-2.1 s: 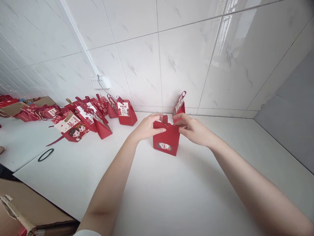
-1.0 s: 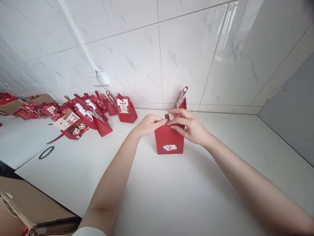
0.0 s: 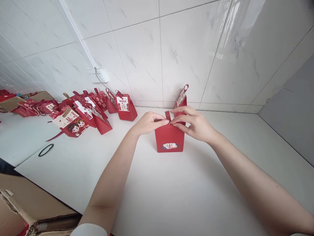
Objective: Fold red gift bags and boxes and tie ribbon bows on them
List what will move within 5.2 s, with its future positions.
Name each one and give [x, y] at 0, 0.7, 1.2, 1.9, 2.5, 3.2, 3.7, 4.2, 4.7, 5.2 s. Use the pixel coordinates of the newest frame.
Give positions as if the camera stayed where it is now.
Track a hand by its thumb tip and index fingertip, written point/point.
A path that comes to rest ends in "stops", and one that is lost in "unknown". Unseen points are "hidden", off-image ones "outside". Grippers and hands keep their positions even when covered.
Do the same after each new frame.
left hand: [170, 122]/[161, 129] [169, 123]/[165, 128] [170, 124]/[170, 124] [169, 125]/[171, 123] [164, 124]/[163, 123] [166, 124]/[167, 123] [166, 124]/[165, 125] [165, 123]/[166, 126] stops

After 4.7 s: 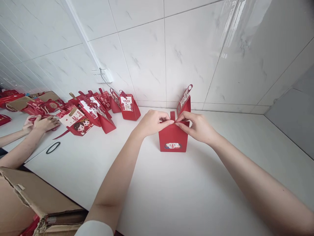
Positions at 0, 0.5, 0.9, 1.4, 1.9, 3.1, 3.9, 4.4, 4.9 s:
right hand: [179, 124]/[178, 125] [177, 126]/[179, 123] [176, 126]/[179, 123] [176, 126]/[179, 123] [175, 125]/[177, 123] [199, 116]/[198, 118] [231, 95]/[229, 98] [179, 124]/[177, 124] [180, 126]/[178, 126]

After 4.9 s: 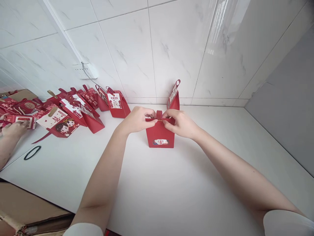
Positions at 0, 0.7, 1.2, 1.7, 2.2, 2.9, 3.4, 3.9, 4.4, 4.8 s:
red triangular gift box with loop handle and oval picture: [160, 134] [162, 127] [162, 127] [163, 127] [163, 128] [166, 129] stops
left hand: [157, 121]/[158, 122] [158, 115]/[161, 113] [158, 116]/[160, 112] [157, 115]/[160, 115] [158, 115]/[160, 114] [161, 117]/[163, 116] [162, 117]/[163, 117] [170, 120]/[168, 113] [170, 118]/[168, 119] [168, 117]/[168, 118]
right hand: [167, 122]/[165, 122] [169, 115]/[165, 112] [168, 115]/[165, 114] [168, 115]/[165, 113] [168, 114]/[166, 114] [167, 115]/[167, 117] [169, 114]/[167, 118] [168, 114]/[168, 113] [169, 113]/[169, 116] [168, 112]/[170, 113]

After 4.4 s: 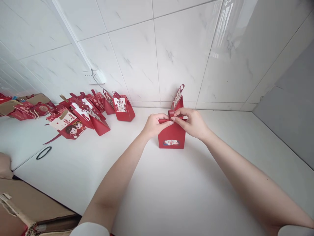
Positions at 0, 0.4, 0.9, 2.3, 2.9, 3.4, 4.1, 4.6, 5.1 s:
red triangular gift box with loop handle and oval picture: [172, 134] [171, 134] [172, 133] [172, 133] [172, 133] [171, 138] [165, 138] stops
left hand: [174, 122]/[173, 123] [173, 121]/[173, 122] [176, 122]/[172, 124] [170, 120]/[168, 120] [168, 119]/[168, 121] [158, 114]/[164, 108] [163, 121]/[165, 120] [165, 128]/[166, 125] [169, 126]/[166, 127]
right hand: [174, 117]/[174, 120] [172, 116]/[175, 117] [178, 114]/[177, 122] [179, 118]/[175, 120] [177, 119]/[175, 120] [175, 117]/[174, 125] [175, 122]/[175, 123] [174, 124]/[168, 124] [173, 125]/[167, 124]

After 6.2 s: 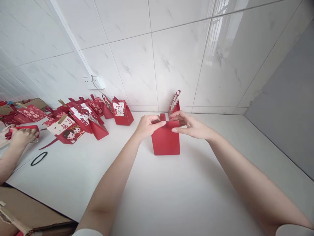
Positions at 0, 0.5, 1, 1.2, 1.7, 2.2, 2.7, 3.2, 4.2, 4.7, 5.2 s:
red triangular gift box with loop handle and oval picture: [166, 139] [166, 126] [168, 121] [168, 121] [161, 126] [168, 125] [167, 123] [168, 123] [168, 122] [170, 122] [167, 124]
left hand: [167, 122]/[165, 125] [159, 125]/[160, 122] [159, 124]/[161, 127] [160, 125]/[162, 127] [154, 123]/[156, 120] [164, 134]/[161, 137] [165, 134]/[161, 135] [165, 136]/[163, 138] [165, 130]/[162, 132] [152, 128]/[153, 128] [157, 127]/[158, 126]
right hand: [174, 130]/[172, 119] [170, 131]/[172, 124] [179, 124]/[178, 124] [179, 125]/[177, 124] [171, 131]/[177, 134] [171, 134]/[176, 136] [172, 134]/[175, 135] [175, 134]/[176, 136] [173, 130]/[173, 131] [168, 141]/[169, 139] [176, 129]/[175, 131]

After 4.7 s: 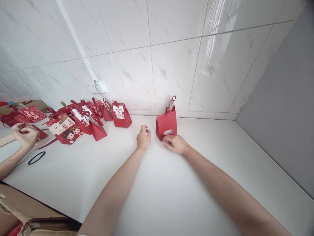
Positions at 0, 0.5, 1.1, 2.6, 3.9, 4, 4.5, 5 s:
red triangular gift box with loop handle and oval picture: [166, 125] [163, 127] [159, 129] [162, 128] [164, 127] [164, 127] [164, 127] [164, 130]
left hand: [150, 131]/[151, 130] [154, 129]/[156, 129] [149, 127]/[150, 122] [160, 140]/[157, 144] [161, 139]/[158, 143] [160, 139]/[158, 144] [164, 130]/[159, 130] [164, 129]/[160, 133]
right hand: [164, 143]/[166, 141] [171, 132]/[171, 134] [161, 142]/[160, 143] [169, 138]/[169, 140] [170, 138]/[171, 141] [170, 138]/[171, 141] [168, 132]/[169, 133] [167, 129]/[168, 131]

